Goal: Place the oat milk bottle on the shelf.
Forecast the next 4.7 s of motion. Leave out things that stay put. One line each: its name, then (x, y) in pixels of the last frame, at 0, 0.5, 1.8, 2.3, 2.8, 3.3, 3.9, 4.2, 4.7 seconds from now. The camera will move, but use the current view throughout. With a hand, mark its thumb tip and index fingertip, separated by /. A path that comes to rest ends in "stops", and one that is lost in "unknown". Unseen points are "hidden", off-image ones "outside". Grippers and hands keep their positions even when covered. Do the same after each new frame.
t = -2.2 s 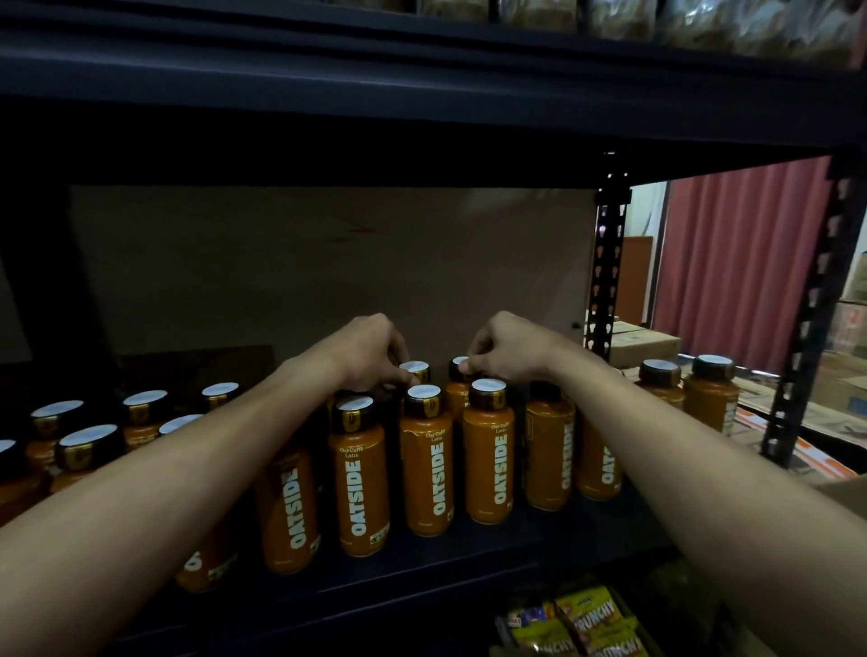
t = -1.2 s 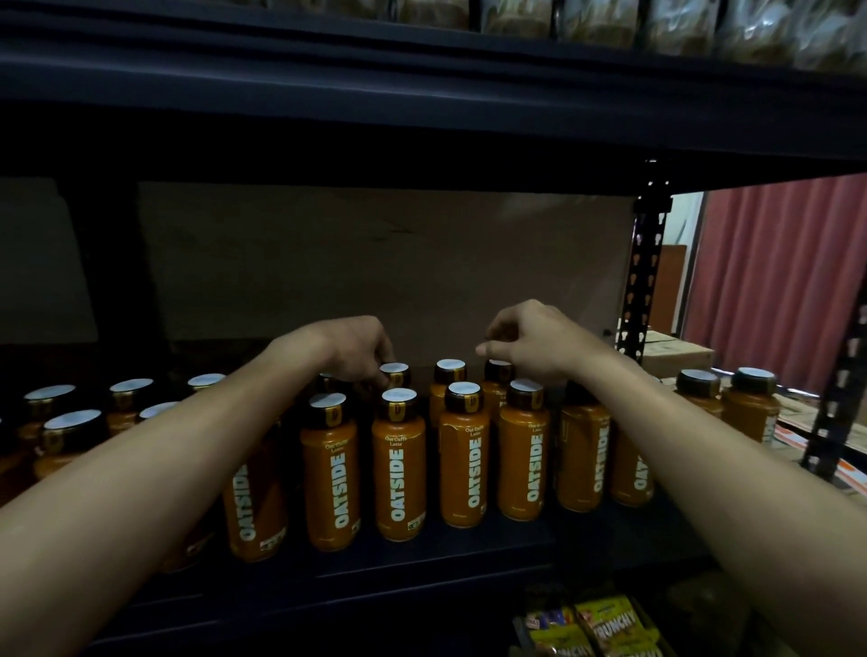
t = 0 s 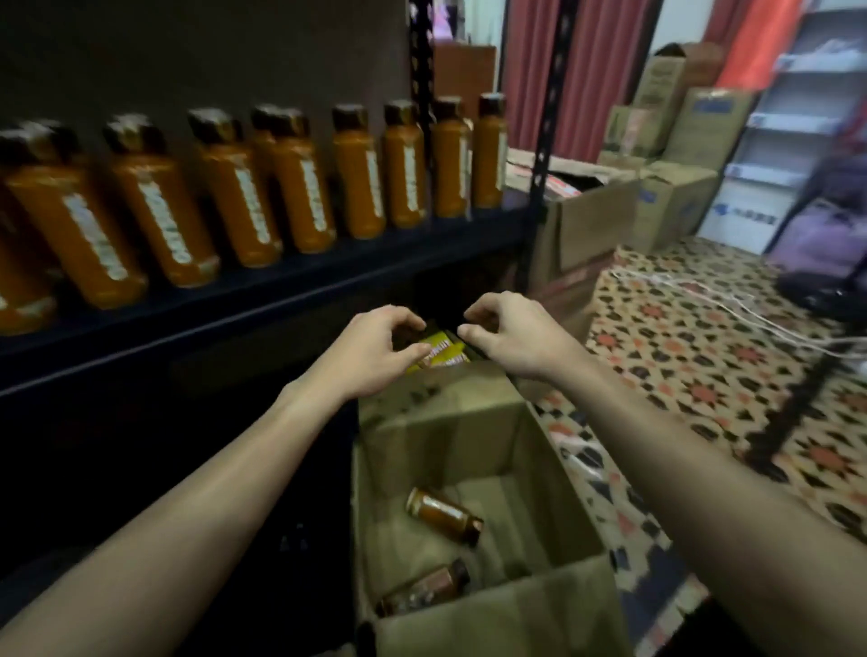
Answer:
orange Oatside bottle: (444, 516) (444, 516) (461, 496) (480, 501) (466, 517) (473, 491) (466, 363) (429, 260) (383, 26)
orange Oatside bottle: (424, 591) (424, 591) (441, 582) (436, 587) (402, 583) (423, 511) (383, 388) (332, 260) outside
left hand: (430, 347)/(426, 328) (448, 484)/(441, 467) (468, 578)/(461, 559) (463, 582)/(457, 553) (407, 555)/(405, 540) (421, 512)/(415, 487) (385, 346)/(380, 315) (337, 202)/(332, 174) outside
right hand: (460, 327)/(465, 319) (489, 473)/(490, 467) (479, 504)/(490, 493) (487, 487)/(498, 474) (468, 499)/(478, 484) (468, 480)/(478, 454) (454, 325)/(467, 299) (409, 197)/(425, 176) outside

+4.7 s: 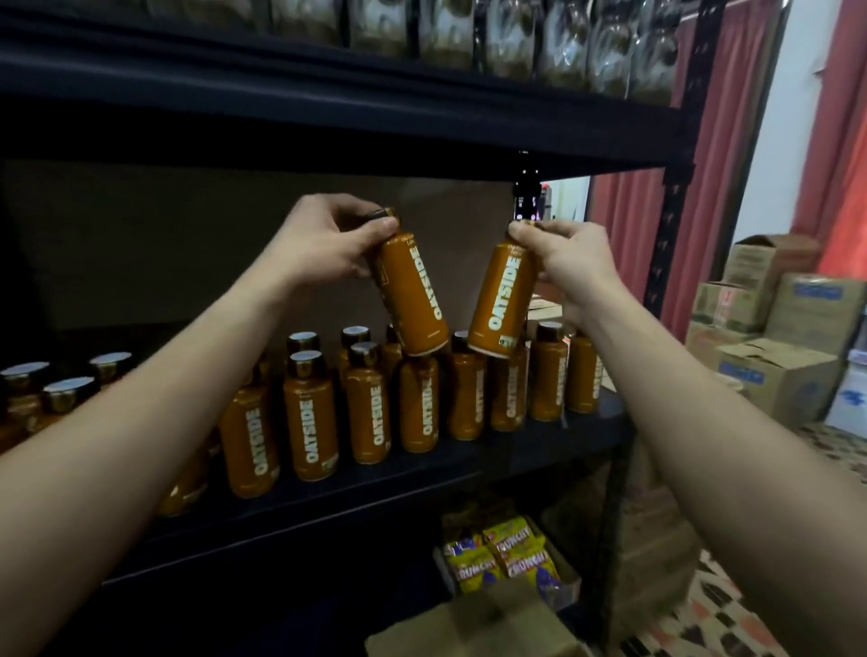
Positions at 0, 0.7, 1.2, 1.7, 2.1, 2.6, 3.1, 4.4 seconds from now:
orange Oatside bottle: (504, 293) (494, 292) (481, 325) (480, 329) (482, 331) (481, 331) (481, 330) hidden
orange Oatside bottle: (409, 287) (452, 278) (443, 319) (442, 335) stops
left hand: (391, 216)/(387, 202) (456, 232)/(450, 223) (456, 288)/(452, 276) (450, 323)/(449, 309) (451, 330)/(451, 313) (440, 330)/(441, 304) (443, 331)/(438, 326) (408, 335)/(402, 328)
right hand: (511, 225)/(522, 228) (491, 250)/(498, 244) (470, 306)/(477, 296) (472, 328)/(477, 316) (488, 316)/(486, 299) (480, 318)/(485, 307) (483, 321)/(480, 311) (438, 326)/(435, 315)

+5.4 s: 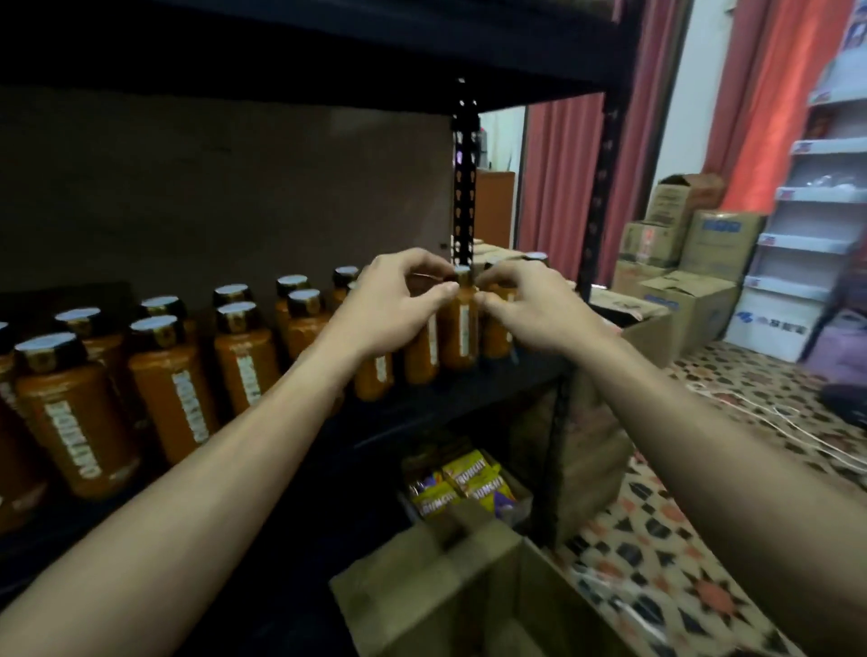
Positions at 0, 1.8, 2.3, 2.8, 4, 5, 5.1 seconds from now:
open cardboard box: (474, 596) hidden outside (466, 491) stops
orange Oatside bottle: hidden hidden outside (523, 592) (478, 195) (468, 268) (469, 270)

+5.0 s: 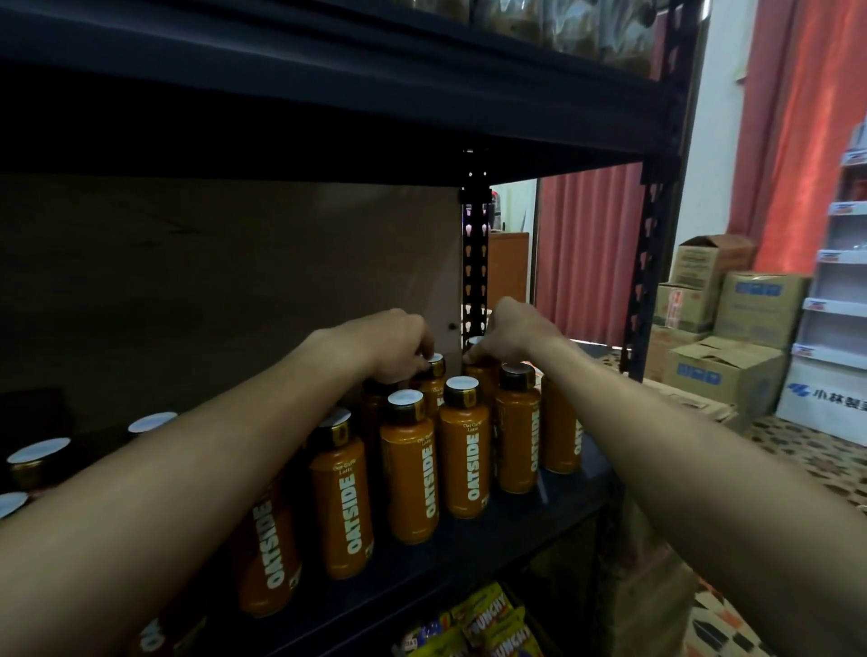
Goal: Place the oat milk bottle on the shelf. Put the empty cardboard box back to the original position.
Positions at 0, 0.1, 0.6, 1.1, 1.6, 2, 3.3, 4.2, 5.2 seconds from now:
left hand: (428, 358)/(432, 354) (428, 358)/(432, 356) (431, 370)/(431, 344) (432, 373)/(427, 357) (433, 373)/(427, 355) (500, 340)/(486, 335) (555, 372)/(534, 330) outside outside
right hand: (461, 357)/(487, 346) (460, 364)/(486, 352) (487, 324)/(495, 328) (474, 362)/(479, 339) (471, 359)/(486, 342) (528, 343)/(532, 334) (577, 369)/(584, 347) outside outside

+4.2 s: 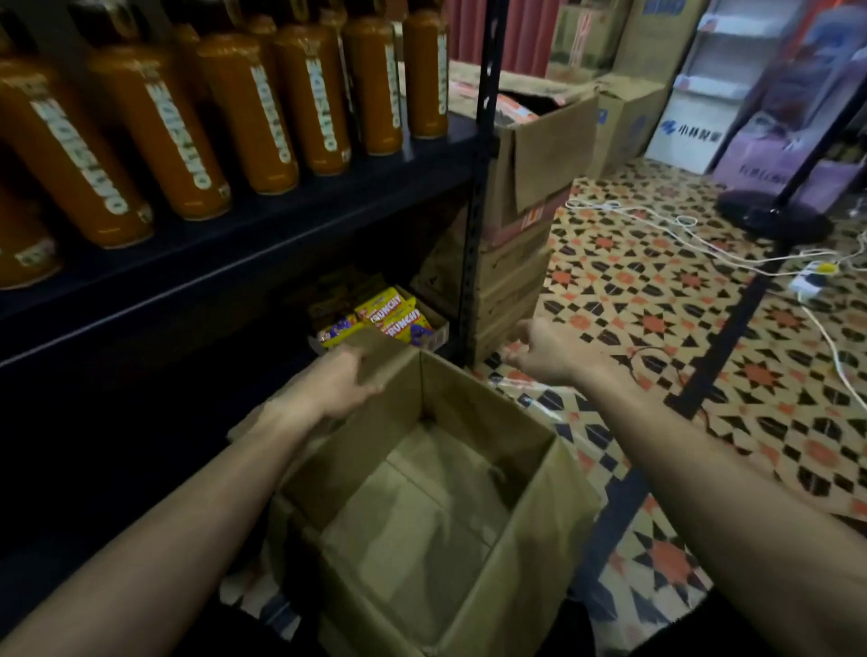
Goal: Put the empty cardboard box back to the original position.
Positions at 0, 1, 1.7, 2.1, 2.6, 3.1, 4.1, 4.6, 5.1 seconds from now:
open cardboard box: (420, 501) (495, 443) (683, 301) (859, 130) outside outside outside (595, 5) (600, 29)
left hand: (384, 389)/(367, 357) (441, 375)/(424, 335) (557, 274)/(532, 219) (666, 154)/(617, 156) outside/(662, 7) outside outside outside/(611, 8) (665, 24)/(661, 37)
right hand: (500, 354)/(510, 339) (565, 378)/(551, 360) (807, 276)/(770, 264) outside outside outside outside outside outside/(539, 2)

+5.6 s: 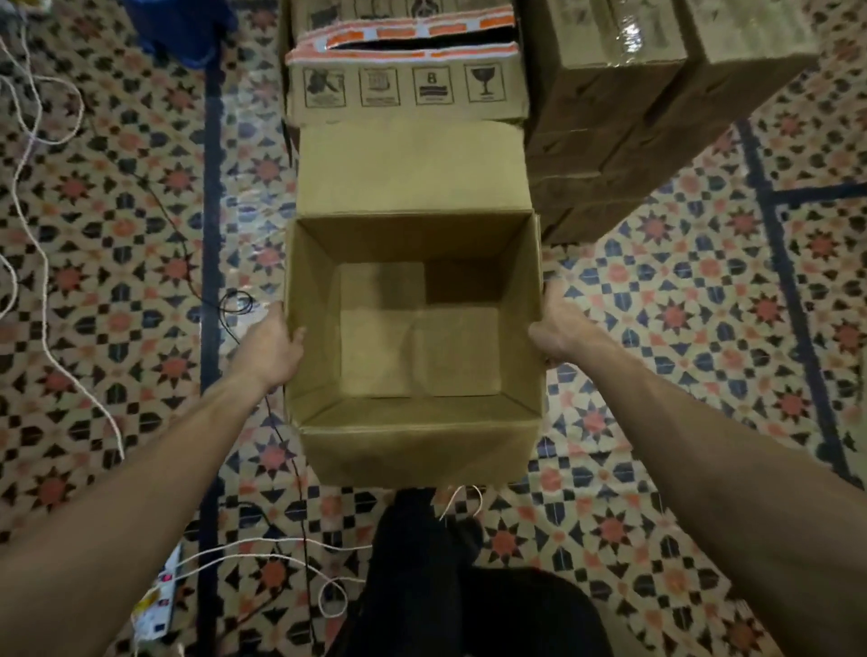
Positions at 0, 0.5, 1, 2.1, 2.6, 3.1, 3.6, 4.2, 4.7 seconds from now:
left hand: (302, 325)/(288, 310) (327, 352)/(310, 338) (341, 332)/(330, 320) (369, 241)/(343, 211) (363, 258)/(354, 250) (349, 313)/(315, 307) (360, 341)/(342, 348) (338, 324)/(344, 330) (364, 310)/(347, 293)
right hand: (530, 328)/(538, 286) (520, 316)/(518, 277) (486, 314)/(492, 283) (482, 291)/(483, 270) (481, 285)/(482, 265) (476, 281)/(469, 259) (478, 292)/(469, 264) (476, 275)/(475, 267) (473, 288)/(482, 264)

